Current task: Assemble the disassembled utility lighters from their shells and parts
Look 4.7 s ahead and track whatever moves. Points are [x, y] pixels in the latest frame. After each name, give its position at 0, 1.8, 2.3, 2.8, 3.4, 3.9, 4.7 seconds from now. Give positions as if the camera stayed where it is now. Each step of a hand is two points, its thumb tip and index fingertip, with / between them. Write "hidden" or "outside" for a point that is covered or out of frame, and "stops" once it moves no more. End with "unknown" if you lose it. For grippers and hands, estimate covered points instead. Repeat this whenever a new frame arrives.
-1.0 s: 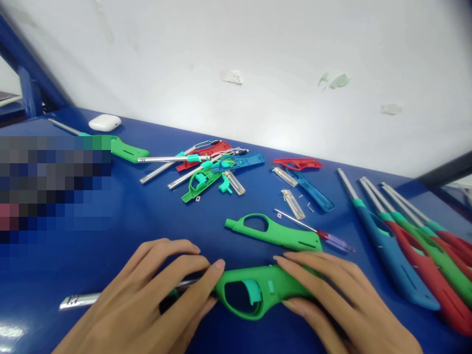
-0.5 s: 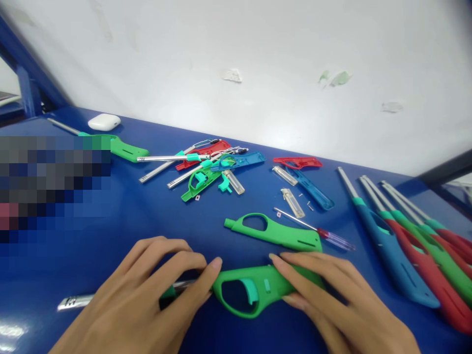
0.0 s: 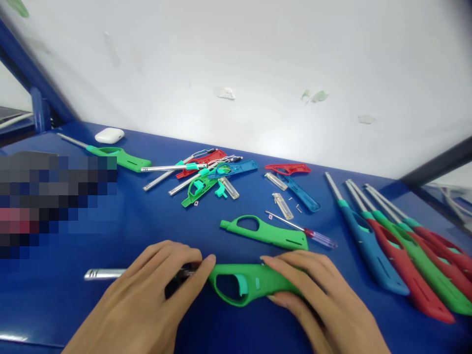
green utility lighter with metal nozzle: [236, 283] hidden [220, 274] [220, 271] [220, 267] [214, 265] [216, 258]
tiny silver screw: [299, 208] [299, 208] [299, 208] [299, 208] [294, 204] [301, 197] [285, 226]

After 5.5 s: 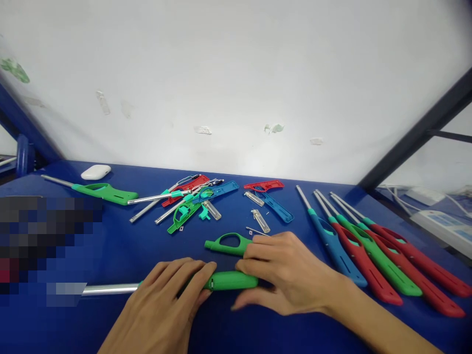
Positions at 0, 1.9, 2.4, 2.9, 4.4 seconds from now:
tiny silver screw: hidden [252, 236] [250, 248] [248, 260] [243, 263]
right hand: [235, 307]/[239, 271] [260, 230]/[257, 237] [258, 236]/[275, 255] [248, 254]/[248, 261] [245, 259]/[241, 260]

